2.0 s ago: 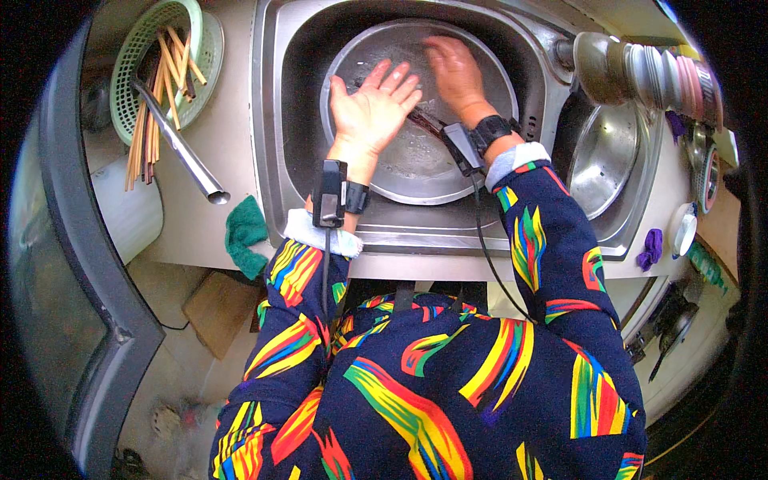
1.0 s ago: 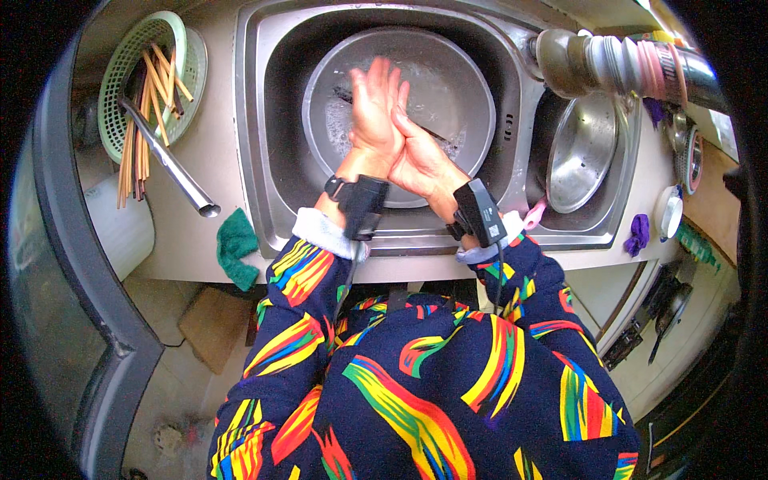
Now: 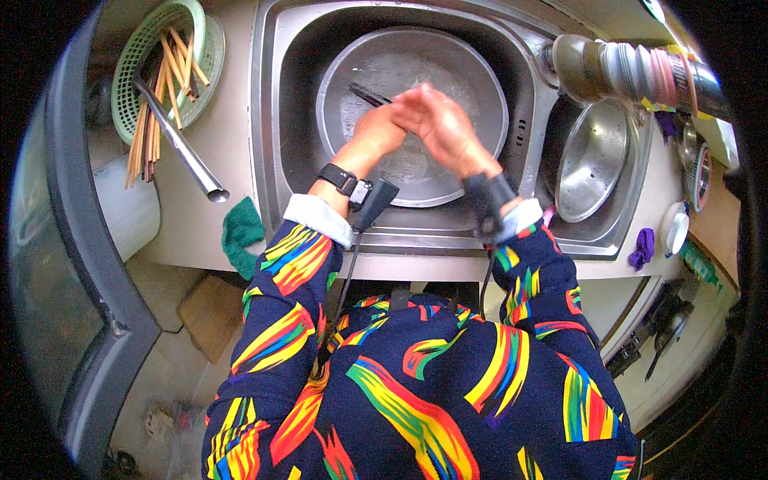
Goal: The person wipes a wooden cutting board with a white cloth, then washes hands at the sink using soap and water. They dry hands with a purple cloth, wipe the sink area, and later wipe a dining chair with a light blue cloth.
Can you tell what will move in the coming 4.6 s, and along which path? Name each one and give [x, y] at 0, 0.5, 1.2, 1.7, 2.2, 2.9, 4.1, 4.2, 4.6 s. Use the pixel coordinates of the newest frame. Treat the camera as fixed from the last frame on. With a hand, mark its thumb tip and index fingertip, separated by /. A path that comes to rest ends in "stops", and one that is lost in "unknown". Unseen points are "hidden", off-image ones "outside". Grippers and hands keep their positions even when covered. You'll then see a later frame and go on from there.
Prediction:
left hand: [400, 125]/[400, 121] [420, 93]/[439, 96] [351, 89]/[428, 56] [405, 79]/[432, 85] [394, 86]/[409, 83] [424, 71]/[470, 83] [401, 67]/[439, 59] [411, 61]/[437, 54] [488, 82]/[498, 78]
right hand: [425, 90]/[406, 97] [413, 95]/[408, 87] [424, 43]/[385, 27] [388, 55]/[371, 47] [461, 75]/[445, 75] [449, 40]/[411, 34] [437, 78]/[432, 60] [442, 75]/[428, 68] [475, 66]/[466, 63]

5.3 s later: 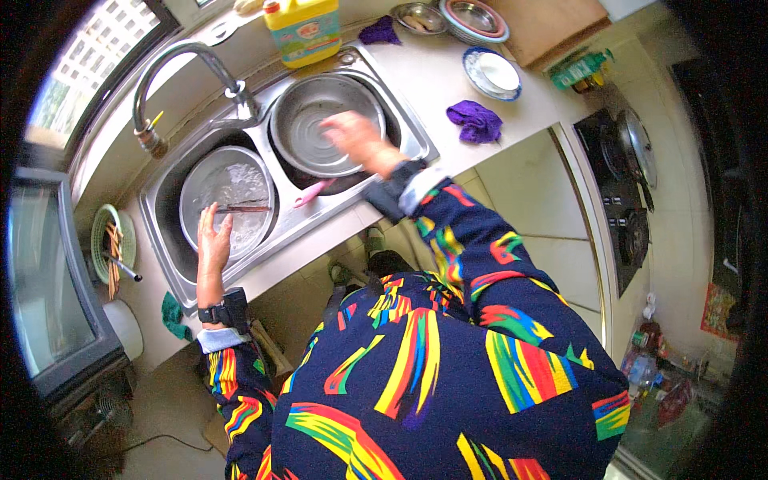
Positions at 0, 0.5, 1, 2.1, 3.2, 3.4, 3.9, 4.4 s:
purple cloth: [475, 121] [450, 122] [455, 82] [422, 58] [418, 83] [432, 82] [529, 78] [591, 170]
left hand: [229, 219]/[216, 204] [300, 193]/[293, 180] [430, 106]/[433, 109] [435, 39]/[448, 33] [435, 61]/[450, 68] [444, 69]/[454, 81] [521, 65]/[530, 75] [583, 132]/[589, 147]
right hand: [333, 135]/[328, 126] [463, 120]/[464, 120] [453, 52]/[451, 56] [425, 3]/[403, 7] [419, 75]/[415, 73] [436, 66]/[428, 62] [544, 66]/[525, 53] [575, 145]/[579, 132]

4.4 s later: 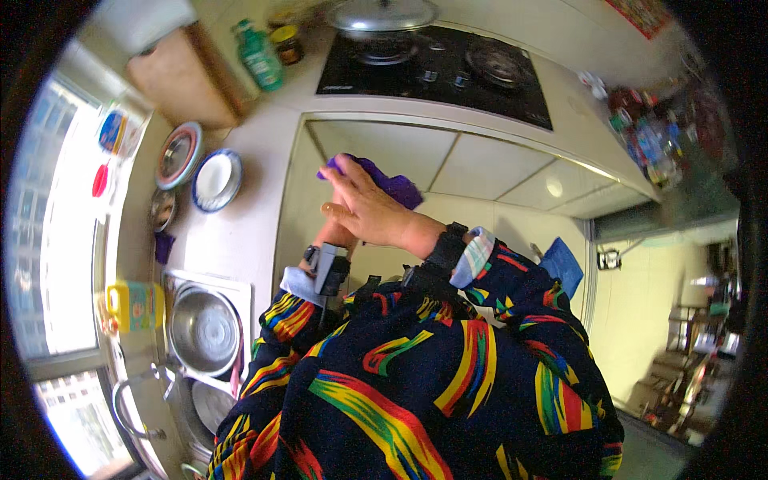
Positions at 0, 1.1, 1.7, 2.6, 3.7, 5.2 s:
purple cloth: [382, 182] [573, 185] [555, 196] [567, 276] [568, 333] [588, 276]
left hand: [332, 156]/[362, 146] [530, 95]/[573, 122] [601, 166]/[604, 179] [584, 280]/[593, 283] [606, 322]/[616, 320] [574, 294]/[570, 300]
right hand: [326, 210]/[324, 170] [579, 170]/[564, 158] [571, 191]/[560, 176] [579, 259]/[557, 245] [581, 339]/[577, 324] [580, 275]/[582, 275]

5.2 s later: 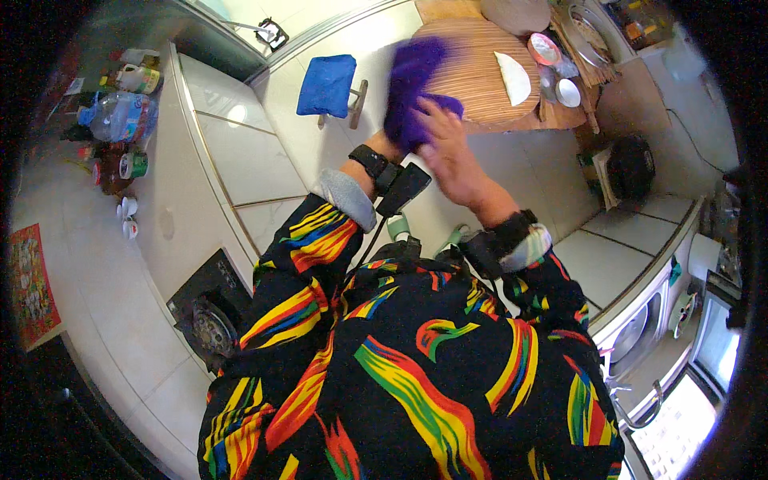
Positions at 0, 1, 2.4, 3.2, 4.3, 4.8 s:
purple cloth: [416, 96] [485, 125] [633, 293] [579, 327] [603, 291] [570, 290]
left hand: [442, 109]/[443, 102] [476, 200]/[485, 180] [647, 333]/[638, 332] [621, 274]/[640, 262] [588, 352]/[601, 330] [569, 281]/[562, 289]
right hand: [434, 132]/[424, 116] [490, 133]/[478, 130] [639, 294]/[630, 283] [591, 318]/[581, 309] [616, 297]/[604, 289] [553, 301]/[556, 287]

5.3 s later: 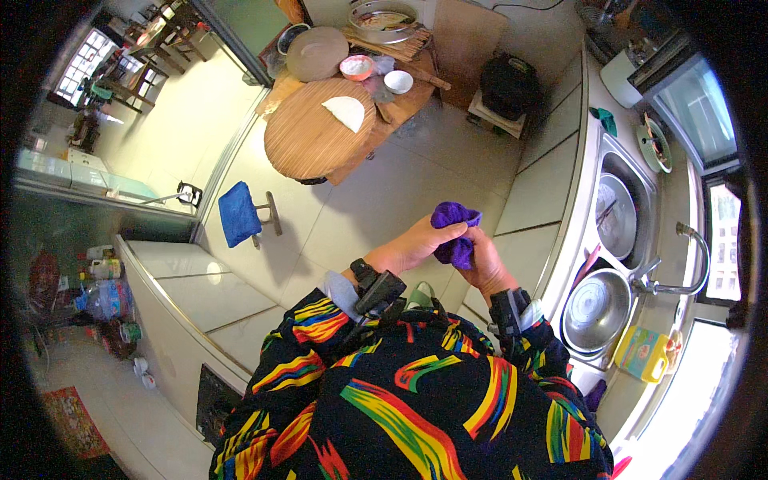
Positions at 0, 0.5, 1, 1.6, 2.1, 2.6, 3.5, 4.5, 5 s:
purple cloth: [455, 232] [545, 296] [545, 350] hidden hidden hidden hidden hidden hidden
pink bowl of flour: [356, 67] [356, 67] [356, 67] [356, 67] [356, 67] [369, 78] [302, 93] [287, 36] [280, 16]
left hand: [460, 219]/[472, 221] [447, 227]/[441, 212] [332, 221]/[331, 223] [271, 195]/[270, 198] [252, 250]/[255, 258] [269, 240]/[271, 251] [199, 244]/[203, 249] [193, 200]/[194, 205] [173, 126]/[176, 128]
right hand: [457, 231]/[446, 220] [545, 287]/[547, 279] [538, 358]/[544, 359] [521, 298]/[518, 302] [374, 86]/[371, 84] [375, 94]/[375, 96] [314, 108]/[314, 112] [290, 49]/[296, 51] [281, 25]/[284, 29]

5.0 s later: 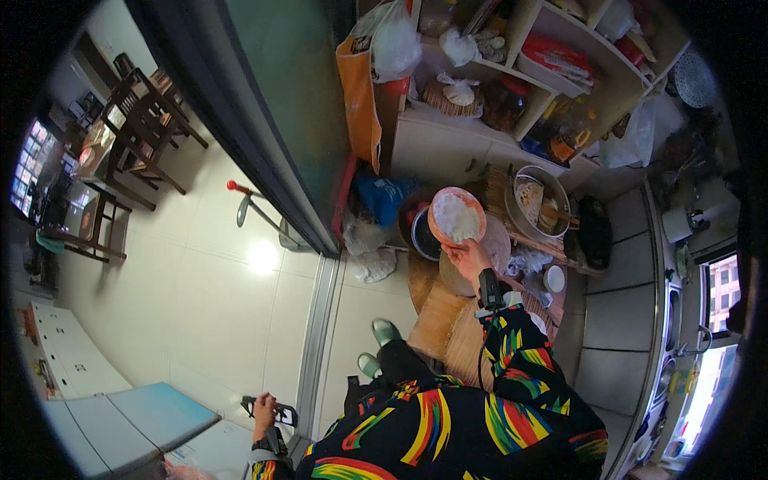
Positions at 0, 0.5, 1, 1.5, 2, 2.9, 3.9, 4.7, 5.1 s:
pink bowl of flour: [456, 217] [437, 98] [430, 101] hidden hidden hidden hidden hidden hidden
left hand: [271, 397]/[272, 395] [283, 378]/[283, 379] [272, 352]/[270, 357] [273, 326]/[271, 332] [255, 355]/[255, 360] [260, 407]/[266, 409] [164, 367]/[171, 374] [78, 285]/[80, 290] [50, 254]/[50, 259]
right hand: [463, 238]/[454, 237] [441, 116]/[434, 117] [435, 90]/[430, 90] [432, 135]/[422, 135] [393, 237]/[396, 243] [239, 270]/[243, 272] [162, 221]/[164, 221] [102, 210]/[105, 211] [63, 214]/[64, 216]

